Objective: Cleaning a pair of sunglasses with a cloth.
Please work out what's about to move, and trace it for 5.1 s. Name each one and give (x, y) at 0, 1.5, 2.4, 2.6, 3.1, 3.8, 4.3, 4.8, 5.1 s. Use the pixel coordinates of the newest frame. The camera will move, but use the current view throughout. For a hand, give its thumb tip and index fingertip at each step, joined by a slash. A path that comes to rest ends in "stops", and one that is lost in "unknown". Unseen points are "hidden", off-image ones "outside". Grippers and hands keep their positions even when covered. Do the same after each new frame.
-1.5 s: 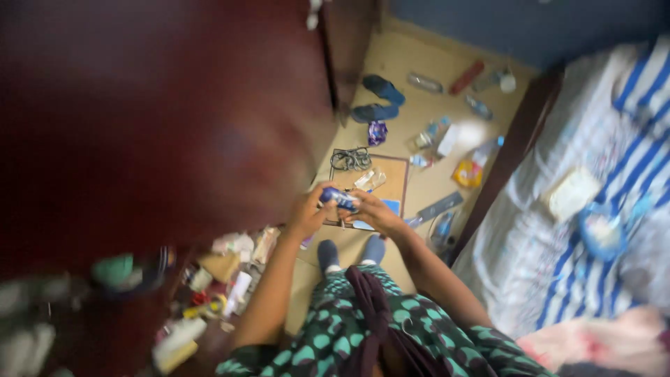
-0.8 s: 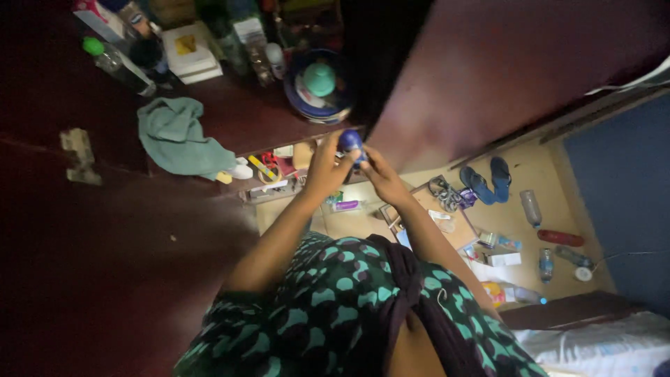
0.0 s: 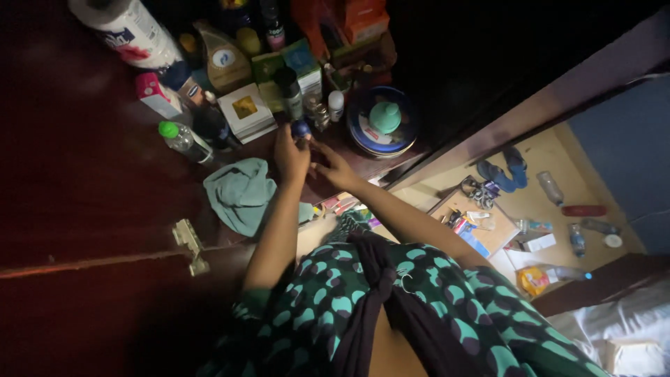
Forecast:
blue roll-on deodorant: (301, 132) (300, 117) (295, 118) (293, 115) (288, 103) (288, 103) (288, 103) hidden hidden
white roll-on deodorant: (335, 105) (314, 113) (308, 121) (305, 121) (293, 113) stops
small clear glass bottle: (321, 117) (312, 137) (313, 140) (312, 139) (306, 136) (292, 128) (271, 124) stops
left hand: (308, 135)/(293, 122) (303, 133)/(288, 118) (299, 129)/(281, 117) (299, 128)/(283, 122) (288, 135)/(283, 131) (287, 128)/(286, 122) (301, 132)/(292, 130) (358, 144)/(347, 130) (401, 175)/(395, 157)
right hand: (312, 168)/(309, 140) (322, 134)/(319, 105) (320, 144)/(315, 112) (319, 143)/(314, 117) (317, 136)/(316, 123) (308, 147)/(304, 128) (325, 148)/(312, 125) (390, 166)/(389, 144) (440, 214)/(443, 201)

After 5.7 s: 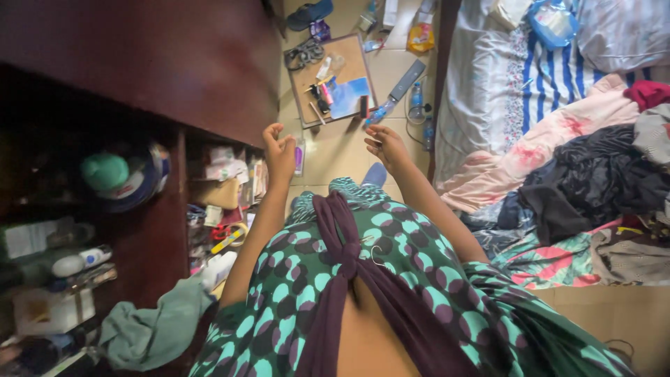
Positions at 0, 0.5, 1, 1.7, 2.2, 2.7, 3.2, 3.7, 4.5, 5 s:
dark sunglasses: (317, 98) (317, 98) (317, 98) (317, 98) (302, 108) (304, 93) (316, 89) (397, 97) (364, 94) (287, 162)
left hand: (291, 139)/(279, 126) (320, 104)/(302, 99) (316, 98)/(297, 101) (308, 109)/(300, 114) (309, 100)/(297, 104) (311, 93)/(304, 96) (322, 84)/(314, 86) (408, 93)/(406, 95) (375, 88)/(372, 87) (290, 158)/(290, 159)
right hand: (376, 134)/(371, 127) (409, 97)/(405, 88) (427, 108)/(423, 99) (400, 102)/(396, 101) (365, 115)/(362, 114) (352, 114)/(350, 112) (369, 122)/(366, 121) (433, 134)/(428, 132) (506, 100)/(498, 95) (370, 90)/(358, 85)

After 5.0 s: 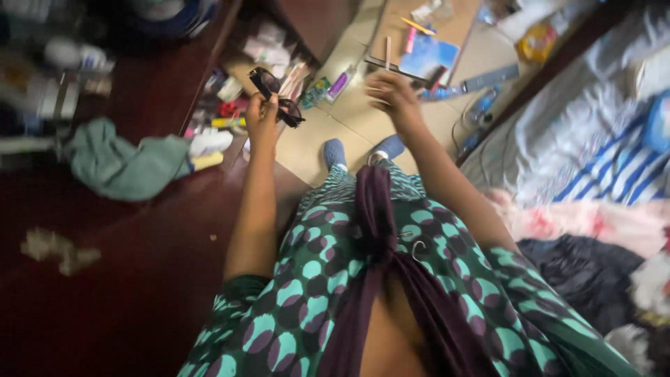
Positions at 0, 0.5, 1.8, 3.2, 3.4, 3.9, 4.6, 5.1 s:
dark sunglasses: (276, 96) (194, 147) outside outside outside outside outside outside
green cloth: (126, 160) (126, 160) outside outside outside outside outside outside
left hand: (277, 96)/(277, 97) (199, 143)/(201, 141) outside outside outside outside outside outside
right hand: (388, 87)/(383, 74) (234, 96)/(217, 85) outside outside outside outside outside outside

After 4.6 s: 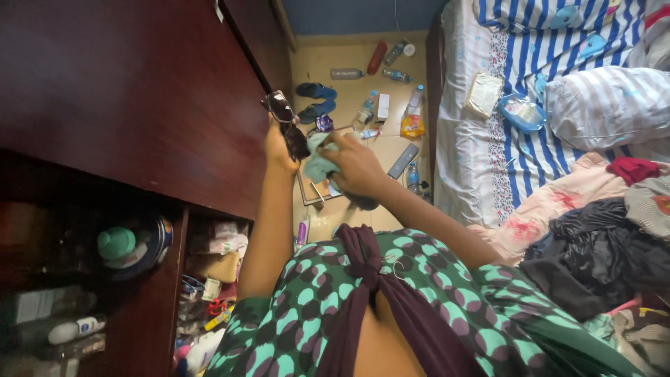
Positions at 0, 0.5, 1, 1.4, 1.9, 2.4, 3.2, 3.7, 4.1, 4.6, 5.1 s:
dark sunglasses: (287, 126) (300, 122) (308, 120) (312, 115) (316, 117) (330, 132) (331, 123) (338, 133) (348, 122) (340, 127) (358, 143)
green cloth: (325, 159) (331, 142) (351, 162) (352, 162) (368, 154) (364, 165) (366, 159) (369, 157) (364, 168) (376, 148) (376, 155)
left hand: (272, 112)/(287, 114) (284, 109)/(300, 104) (295, 106)/(303, 109) (303, 112)/(305, 114) (292, 107)/(300, 110) (321, 111)/(320, 131) (314, 104)/(304, 128) (333, 116)/(321, 144) (314, 106)/(324, 123) (333, 120)/(336, 136) (358, 135)/(348, 145)
right hand: (336, 176)/(318, 153) (342, 165)/(321, 140) (366, 148)/(355, 131) (362, 159)/(353, 139) (377, 152)/(372, 129) (365, 163)/(359, 142) (367, 164)/(356, 136) (360, 151)/(365, 129) (358, 150)/(359, 142) (387, 122)/(376, 119) (364, 136)/(362, 124)

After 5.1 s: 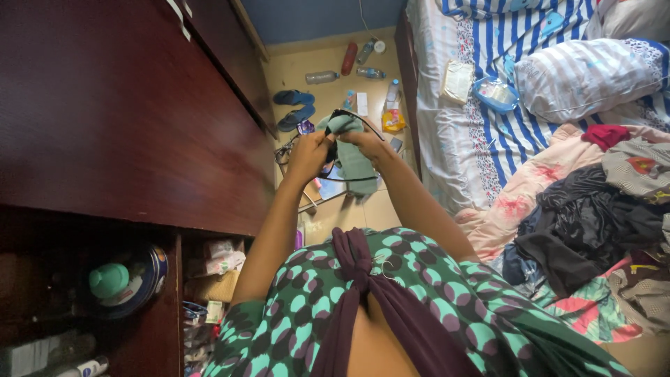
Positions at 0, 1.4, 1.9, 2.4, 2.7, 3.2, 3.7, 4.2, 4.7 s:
dark sunglasses: (334, 145) (362, 141) (352, 129) (364, 149) (361, 148) (364, 150) (362, 151) (349, 134) (333, 119)
green cloth: (354, 154) (366, 159) (381, 158) (372, 162) (366, 161) (370, 161) (364, 162) stops
left hand: (333, 136)/(325, 147) (352, 137)/(354, 138) (345, 134)/(342, 145) (356, 150)/(353, 152) (356, 145)/(348, 150) (355, 151)/(360, 149) (353, 148)/(353, 147) (344, 135)/(341, 142) (330, 120)/(326, 127)
right hand: (339, 136)/(335, 125) (363, 123)/(357, 125) (389, 124)/(379, 128) (368, 126)/(368, 126) (367, 135)/(365, 122) (364, 127)/(365, 127) (365, 121)/(362, 127) (372, 125)/(361, 130) (373, 129)/(368, 123)

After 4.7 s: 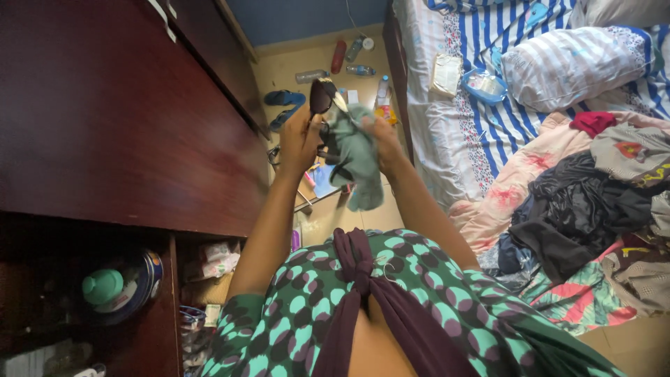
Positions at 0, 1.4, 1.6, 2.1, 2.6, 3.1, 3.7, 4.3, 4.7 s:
dark sunglasses: (323, 115) (316, 133) (310, 131) (306, 112) (313, 121) (314, 123) (305, 132) (325, 132) (299, 129)
green cloth: (356, 155) (368, 124) (386, 128) (332, 147) (333, 162) (334, 163) (338, 175) (331, 185) (344, 175)
left hand: (321, 116)/(316, 123) (317, 138)/(315, 145) (312, 131)/(318, 147) (307, 122)/(314, 114) (293, 110)/(316, 111) (292, 110)/(322, 110) (276, 107)/(309, 107) (305, 116)/(326, 116) (270, 112)/(303, 104)
right hand: (365, 124)/(359, 118) (400, 87)/(403, 84) (412, 89)/(405, 83) (323, 140)/(328, 122) (327, 155)/(323, 140) (320, 150)/(319, 141) (343, 156)/(337, 140) (322, 161)/(322, 139) (345, 143)/(335, 143)

